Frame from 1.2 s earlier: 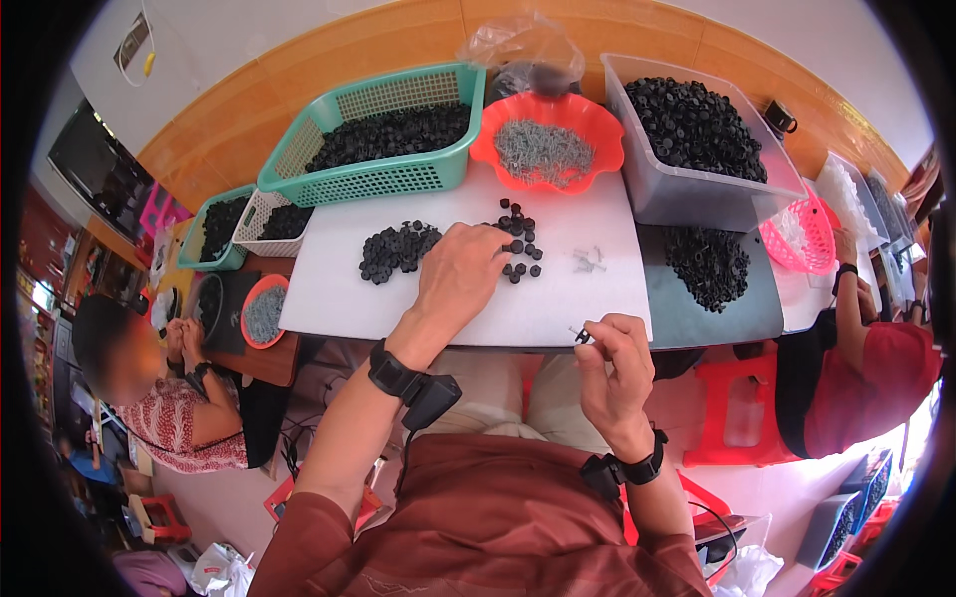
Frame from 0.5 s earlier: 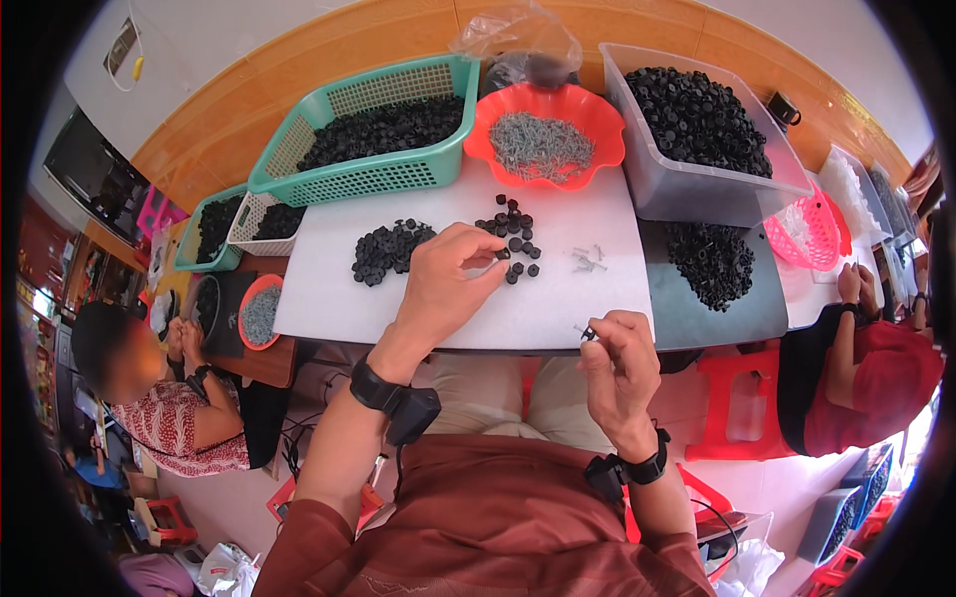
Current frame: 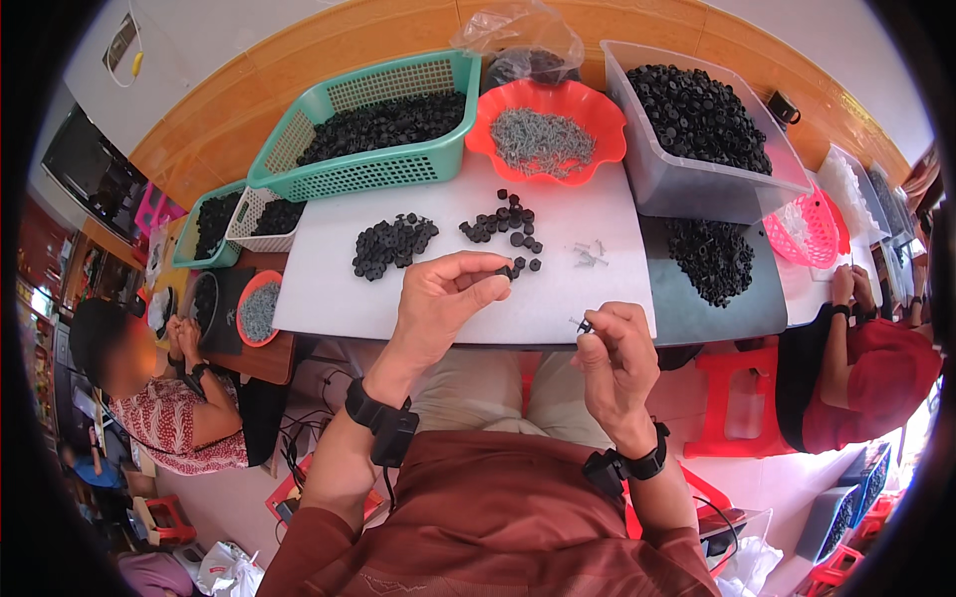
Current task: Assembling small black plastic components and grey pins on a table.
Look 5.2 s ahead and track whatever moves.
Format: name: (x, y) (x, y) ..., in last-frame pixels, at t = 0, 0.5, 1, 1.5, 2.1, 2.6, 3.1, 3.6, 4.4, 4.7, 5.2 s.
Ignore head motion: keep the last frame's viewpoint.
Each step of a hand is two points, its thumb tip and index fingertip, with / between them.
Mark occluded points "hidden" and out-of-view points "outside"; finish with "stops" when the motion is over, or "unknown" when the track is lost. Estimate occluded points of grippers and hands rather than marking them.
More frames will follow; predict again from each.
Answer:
round black plastic cap: (505, 273) (508, 293) (516, 304) (531, 319) (540, 327) (547, 331) (552, 334) (551, 337) (561, 347) (565, 350) (554, 362)
small black plastic insert with grey pin: (584, 325) (571, 327) (553, 323) (543, 325) (549, 333) (554, 336) (557, 340) (556, 343) (563, 353) (566, 356) hidden
left hand: (501, 286)/(505, 265) (490, 295)/(505, 278) (494, 301)/(512, 285) (509, 318)/(527, 298) (523, 330)/(536, 314) (531, 334)/(545, 315) (535, 339)/(548, 321) (538, 343)/(548, 322) (548, 352)/(555, 339) (552, 357)/(561, 347) (542, 362)/(543, 348)
right hand: (578, 337)/(587, 317) (564, 340)/(574, 317) (549, 334)/(558, 310) (541, 335)/(544, 310) (547, 340)/(552, 317) (552, 342)/(558, 319) (555, 344)/(561, 322) (563, 349)/(562, 325) (558, 356)/(570, 344) (564, 357)/(574, 349) (547, 373)/(553, 339)

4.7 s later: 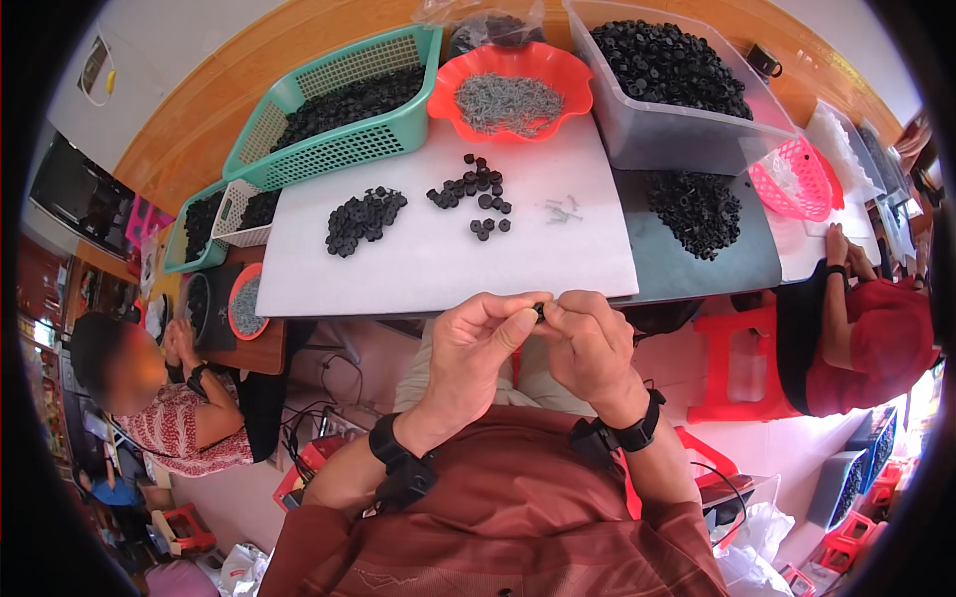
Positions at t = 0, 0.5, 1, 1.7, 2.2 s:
round black plastic cap: (539, 310) (529, 324) (473, 254) (406, 172) hidden
left hand: (525, 319)/(535, 308) (515, 325)/(517, 309) (512, 331)/(505, 315) (405, 185)/(398, 178) (391, 173)/(383, 157)
right hand: (541, 319)/(548, 309) (524, 337)/(524, 299) (520, 338)/(514, 315) (525, 336)/(526, 306) (584, 274)/(587, 256)

